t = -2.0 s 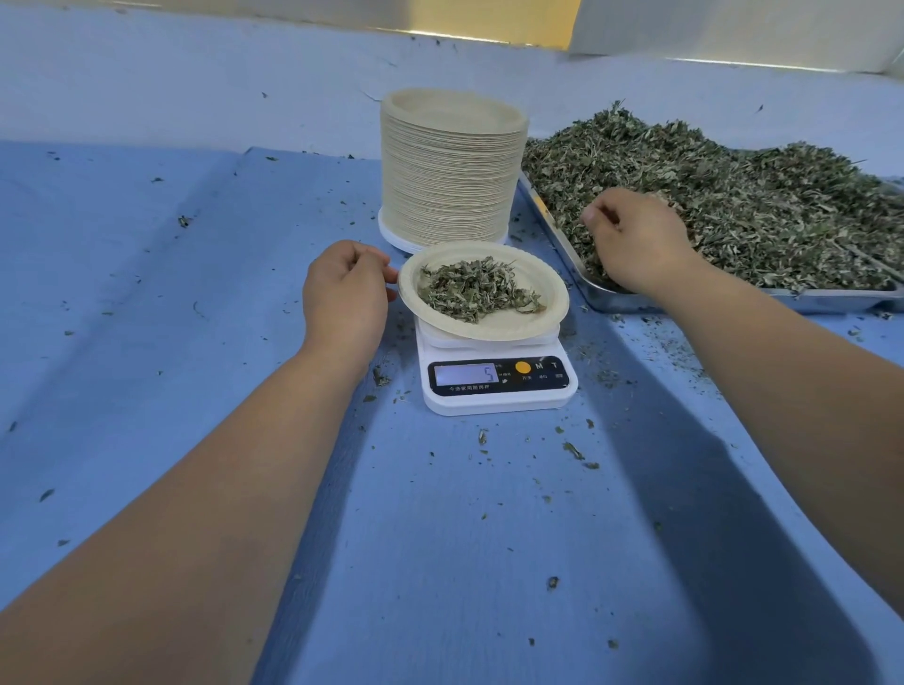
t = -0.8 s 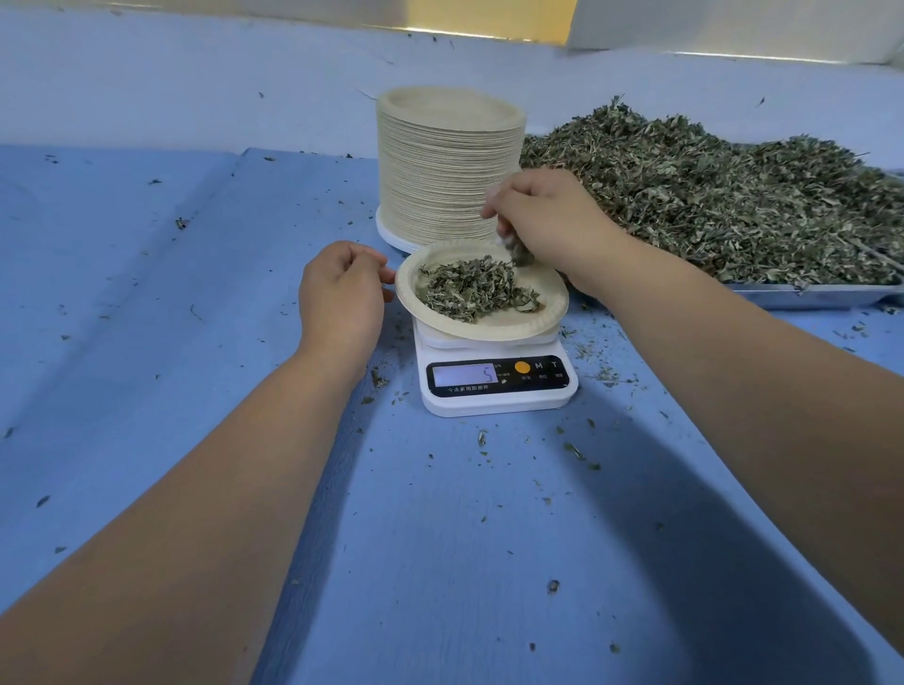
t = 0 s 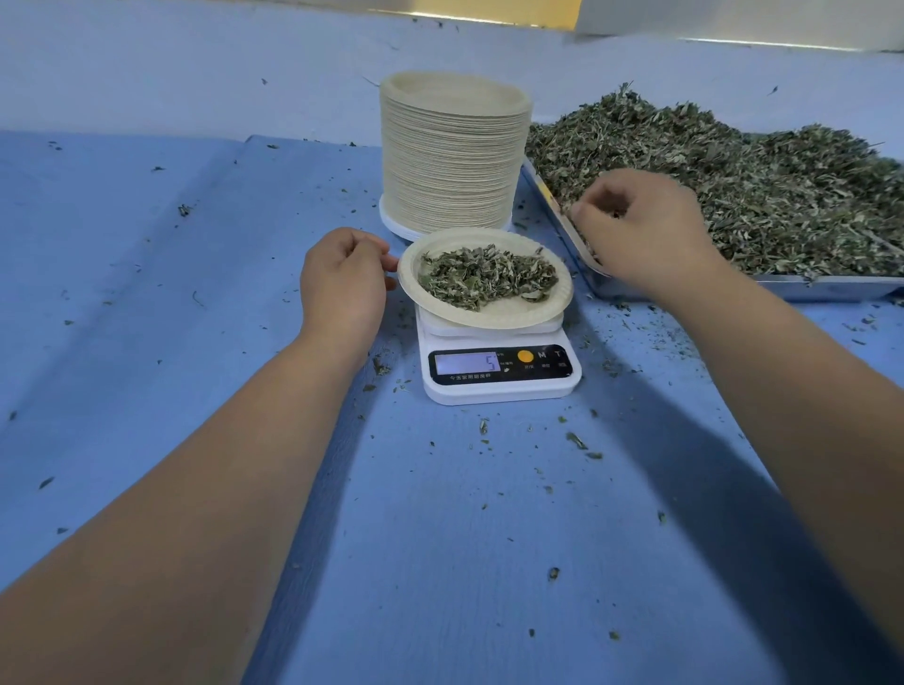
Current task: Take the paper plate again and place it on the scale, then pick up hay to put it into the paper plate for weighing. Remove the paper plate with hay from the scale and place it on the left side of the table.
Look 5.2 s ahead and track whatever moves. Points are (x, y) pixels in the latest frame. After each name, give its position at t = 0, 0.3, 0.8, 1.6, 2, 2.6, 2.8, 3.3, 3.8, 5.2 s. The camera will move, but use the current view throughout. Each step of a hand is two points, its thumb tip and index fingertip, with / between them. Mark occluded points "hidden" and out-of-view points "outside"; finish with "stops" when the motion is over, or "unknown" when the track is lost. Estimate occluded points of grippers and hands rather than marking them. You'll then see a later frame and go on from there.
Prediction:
beige paper plate: (484, 278) (484, 278) (484, 278) (484, 278) (484, 278) (484, 278) (484, 278) (484, 278) (484, 278) outside
left hand: (366, 257)/(386, 254) (370, 256)/(391, 255) (368, 258)/(390, 254) (369, 260)/(390, 255) (370, 260)/(393, 256) (373, 259)/(394, 257) (372, 261)/(394, 256) (373, 263)/(396, 257) (371, 263)/(392, 258) outside
right hand: (580, 201)/(576, 213) (595, 243)/(620, 289) (597, 243)/(597, 251) (519, 236)/(511, 222) (541, 283)/(507, 282) (616, 228)/(598, 227) (614, 247)/(626, 278) (604, 249)/(602, 264) (626, 216)/(623, 215) outside/(45, 379)

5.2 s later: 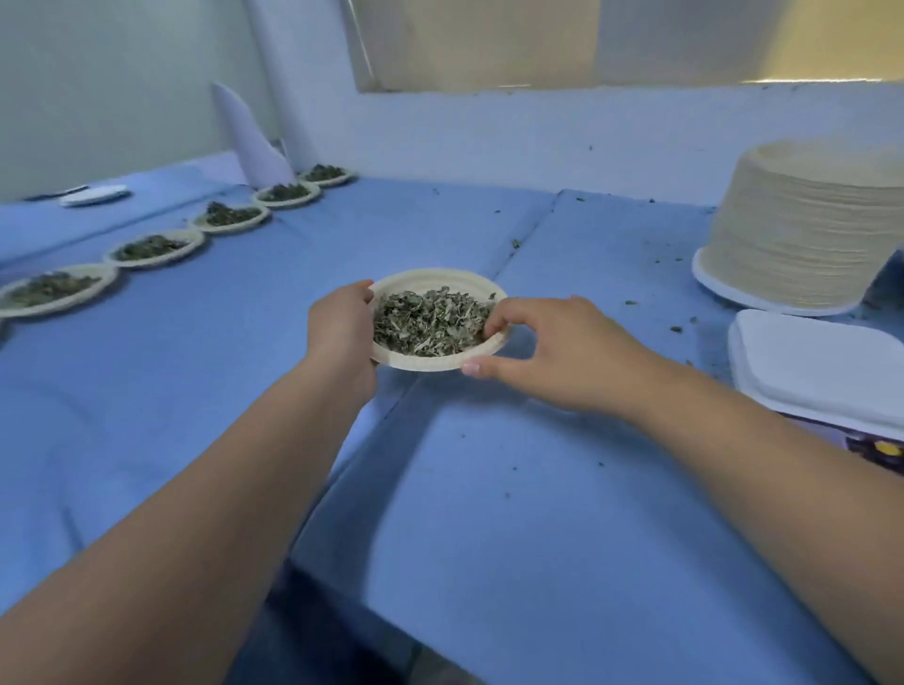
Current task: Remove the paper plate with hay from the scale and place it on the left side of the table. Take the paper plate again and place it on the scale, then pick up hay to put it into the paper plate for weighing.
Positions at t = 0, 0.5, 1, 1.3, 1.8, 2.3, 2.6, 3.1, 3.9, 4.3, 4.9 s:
beige paper plate: (434, 319) (375, 258) (379, 233) (377, 232) (376, 208) (380, 192) (375, 181) (375, 178) (373, 176) (381, 180) (381, 180)
left hand: (375, 304)/(381, 295) (319, 265)/(334, 266) (342, 257)/(339, 263) (346, 262)/(342, 273) (365, 245)/(361, 251) (366, 211)/(365, 220) (370, 214)/(365, 215) (373, 216)/(368, 215) (374, 217)/(370, 216) (375, 219)/(366, 217) (415, 249)/(396, 242)
right hand: (464, 362)/(487, 339) (387, 282)/(408, 274) (392, 248)/(414, 236) (388, 249)/(405, 246) (385, 225)/(397, 218) (388, 204)/(400, 201) (379, 191)/(391, 190) (379, 185)/(391, 182) (364, 194)/(371, 187) (371, 202)/(383, 196) (438, 246)/(441, 232)

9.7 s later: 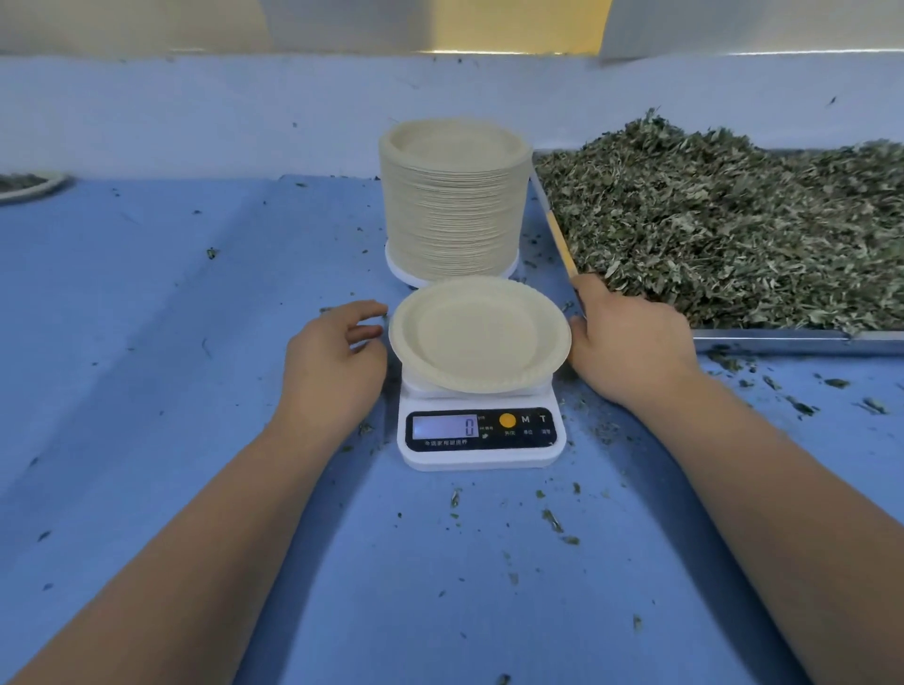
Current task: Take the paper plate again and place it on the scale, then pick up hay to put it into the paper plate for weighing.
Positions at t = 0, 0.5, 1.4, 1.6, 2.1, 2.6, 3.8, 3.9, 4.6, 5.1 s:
handful of dried green hay: hidden hidden hidden hidden hidden hidden (645, 267) (645, 257) (472, 337) (470, 340)
right hand: (581, 312)/(585, 284) (580, 316)/(583, 277) (577, 287)/(585, 286) (569, 285)/(596, 308) (569, 287)/(603, 318) (612, 259)/(619, 270) (626, 252)/(627, 271) (626, 239)/(625, 254) (456, 268)/(463, 278) (575, 278)/(612, 321)

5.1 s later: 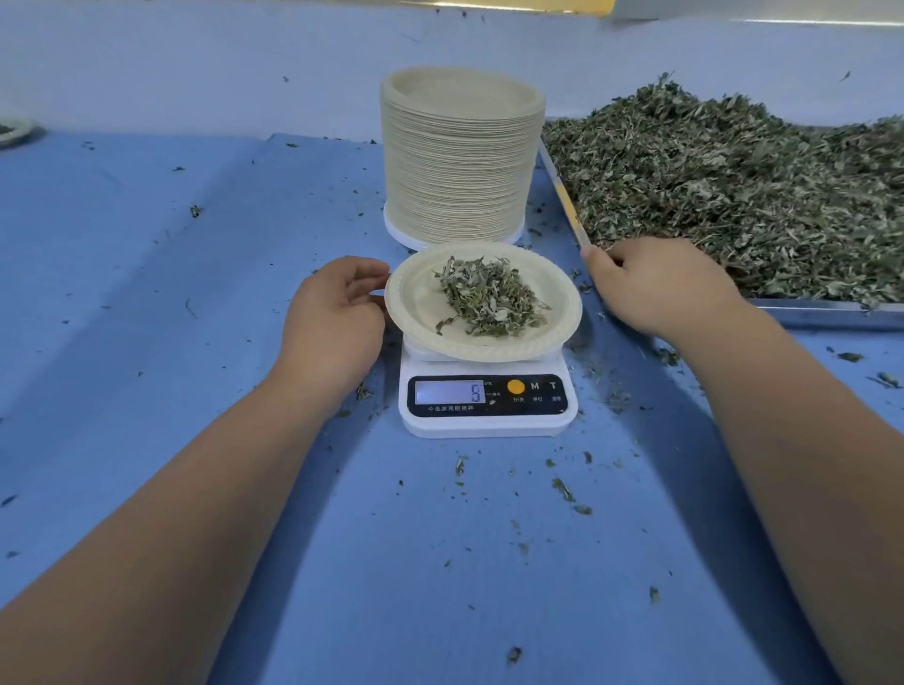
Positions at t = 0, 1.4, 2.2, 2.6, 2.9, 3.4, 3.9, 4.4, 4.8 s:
left hand: (367, 314)/(391, 276) (372, 309)/(393, 275) (373, 310)/(396, 277) (369, 312)/(391, 276) (375, 313)/(396, 278) (373, 312)/(400, 281) (398, 287)/(418, 253) (381, 266)/(401, 257) (383, 254)/(393, 235)
right hand: (587, 243)/(622, 290) (629, 211)/(647, 253) (631, 215)/(638, 250) (618, 130)/(612, 170) (425, 225)/(435, 238) (479, 233)/(461, 235) (605, 245)/(623, 276) (598, 245)/(630, 289) (587, 224)/(578, 240)

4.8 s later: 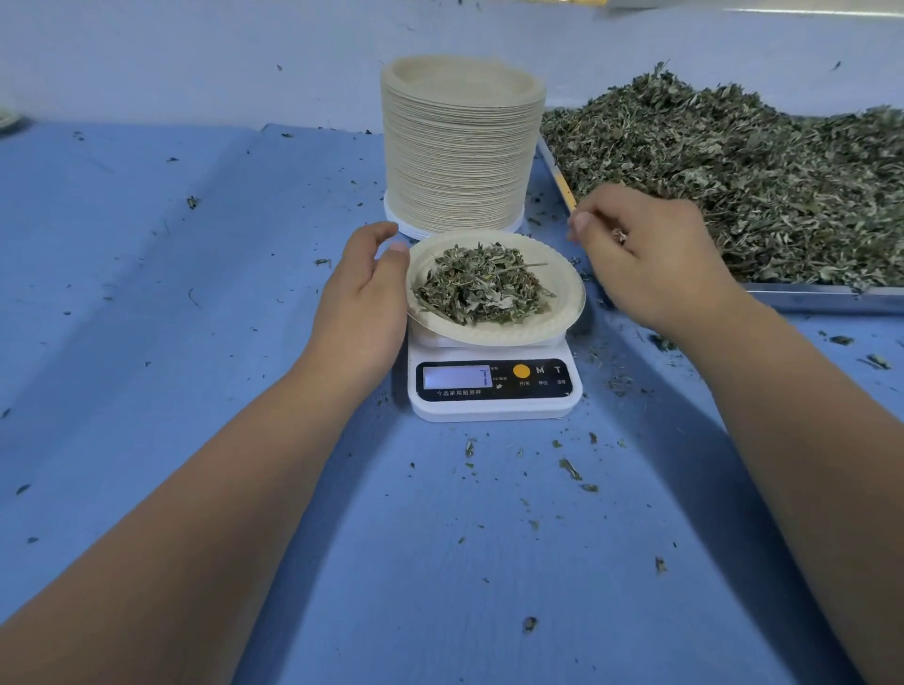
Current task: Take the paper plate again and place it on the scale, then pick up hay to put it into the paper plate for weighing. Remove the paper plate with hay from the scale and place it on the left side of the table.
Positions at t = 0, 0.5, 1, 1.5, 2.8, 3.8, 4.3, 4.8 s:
beige paper plate: (492, 288) (428, 273) (101, 266) outside outside outside stops
left hand: (390, 243)/(398, 224) (337, 264)/(348, 233) (5, 260)/(40, 224) outside outside outside (59, 328)/(24, 297) (169, 373)/(155, 355)
right hand: (591, 211)/(580, 228) (503, 241)/(492, 255) (140, 321)/(157, 298) outside outside outside/(7, 195) (46, 288)/(90, 246) (162, 335)/(172, 309)

